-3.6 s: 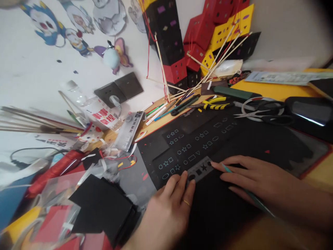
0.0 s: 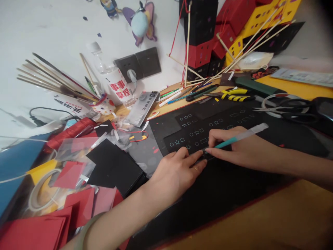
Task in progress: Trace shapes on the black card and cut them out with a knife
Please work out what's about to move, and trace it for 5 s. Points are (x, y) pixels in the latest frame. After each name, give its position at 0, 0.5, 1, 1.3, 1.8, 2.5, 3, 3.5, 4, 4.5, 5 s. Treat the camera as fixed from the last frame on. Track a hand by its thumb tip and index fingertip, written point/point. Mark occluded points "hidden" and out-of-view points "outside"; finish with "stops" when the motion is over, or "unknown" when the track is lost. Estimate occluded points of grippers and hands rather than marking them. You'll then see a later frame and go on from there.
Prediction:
teal pen with translucent cap: (237, 138) (239, 138) (227, 132) (222, 137) (256, 127) (257, 145) (259, 147) (260, 145) (257, 144) (258, 143) (250, 133)
small metal shape stencil ruler: (205, 155) (206, 154) (207, 154) (206, 154) (211, 152) stops
right hand: (208, 150)/(216, 152) (208, 151)/(217, 153) (210, 149)/(219, 150) (207, 148)/(214, 151) (221, 143)/(228, 144) (219, 148)/(224, 150) (221, 148)/(226, 151) (221, 147)/(227, 149) stops

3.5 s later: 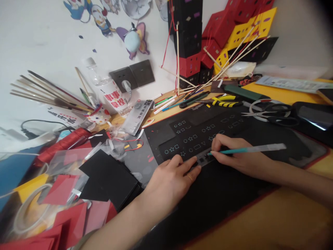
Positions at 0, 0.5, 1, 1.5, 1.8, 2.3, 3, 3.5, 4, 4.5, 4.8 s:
teal pen with translucent cap: (248, 150) (244, 149) (246, 148) (238, 138) (223, 131) (224, 131) (222, 131) (221, 131) (220, 131) (221, 130) (237, 125)
right hand: (213, 153)/(219, 155) (212, 151)/(218, 154) (213, 153)/(219, 155) (212, 152)/(219, 153) (209, 149)/(215, 149) (208, 151)/(215, 150) (208, 152)/(214, 151) (206, 152)/(211, 152) (206, 151)/(211, 151) (206, 150)/(210, 150) (211, 143)/(219, 143)

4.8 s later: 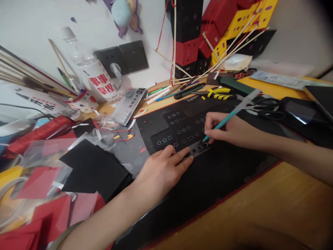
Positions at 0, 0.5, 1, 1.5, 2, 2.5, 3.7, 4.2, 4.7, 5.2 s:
teal pen with translucent cap: (232, 115) (243, 128) (229, 132) (220, 127) (236, 155) (253, 153) (242, 151) (242, 152) (279, 138) (237, 150)
small metal shape stencil ruler: (198, 148) (199, 147) (199, 148) (199, 148) (205, 151) (209, 157) (208, 155) (207, 157) (208, 157) (203, 157)
left hand: (177, 165)/(192, 157) (177, 164)/(192, 156) (177, 164)/(193, 157) (178, 165)/(193, 157) (184, 169)/(198, 161) (194, 176)/(196, 165) (191, 175)/(198, 166) (186, 175)/(197, 168) stops
right hand: (205, 133)/(212, 133) (213, 141)/(218, 141) (211, 142)/(216, 143) (207, 137)/(214, 138) (216, 158)/(205, 145) (232, 158)/(221, 139) (222, 156)/(215, 139) (221, 156)/(214, 140) (232, 135)/(218, 132) (208, 156)/(214, 158)

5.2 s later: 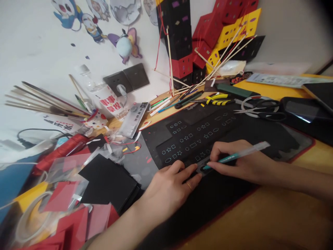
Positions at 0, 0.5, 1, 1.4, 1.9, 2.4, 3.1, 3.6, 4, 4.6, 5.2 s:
teal pen with translucent cap: (237, 156) (236, 159) (214, 152) (215, 151) (243, 130) (250, 151) (243, 151) (216, 149) (215, 152) (258, 144) (254, 148)
small metal shape stencil ruler: (206, 165) (205, 166) (204, 169) (205, 168) (211, 164) (209, 165) (208, 166) (206, 167) (206, 168) (211, 165) (216, 162)
left hand: (192, 184)/(201, 175) (190, 183)/(201, 174) (190, 182)/(201, 174) (191, 183)/(201, 175) (191, 184)/(201, 175) (192, 183)/(201, 175) (192, 184)/(201, 175) (191, 184)/(201, 175) (190, 183)/(201, 175) (191, 184)/(201, 175) (198, 178)/(208, 169)
right hand: (210, 164)/(216, 165) (210, 166)/(216, 167) (202, 164)/(208, 165) (203, 162)/(209, 162) (209, 148)/(213, 152) (215, 161)/(223, 162) (214, 163)/(221, 163) (209, 157)/(213, 160) (206, 158)/(211, 161) (221, 153)/(229, 153) (223, 153)/(230, 153)

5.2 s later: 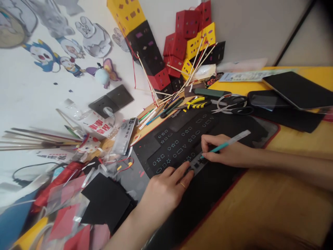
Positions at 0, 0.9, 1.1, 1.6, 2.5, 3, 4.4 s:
teal pen with translucent cap: (226, 144) (219, 145) (218, 145) (224, 144) (209, 136) (210, 135) (206, 137)
left hand: (184, 182)/(193, 171) (188, 177)/(202, 167) stops
right hand: (204, 154)/(209, 153) (202, 155)/(207, 154) (202, 155)/(206, 154) (203, 157)/(208, 155) (203, 155)/(203, 154) (203, 155)/(204, 153) (202, 158)/(202, 156)

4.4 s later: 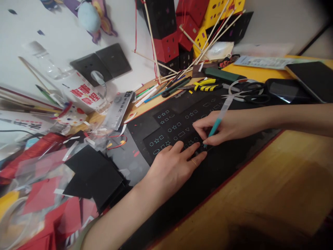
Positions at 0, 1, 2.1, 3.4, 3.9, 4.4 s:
teal pen with translucent cap: (220, 120) (218, 120) (222, 119) (322, 83) (273, 99) (246, 108)
small metal shape stencil ruler: (202, 148) (203, 147) (203, 148) (136, 143) (128, 129) (128, 129)
left hand: (190, 161)/(205, 152) (189, 161)/(205, 153) (189, 161)/(205, 153) (133, 120)/(137, 115) (166, 150)/(155, 118) (172, 158)/(163, 119)
right hand: (209, 142)/(210, 140) (207, 141)/(209, 139) (208, 140)/(210, 137) (275, 82)/(268, 109) unknown

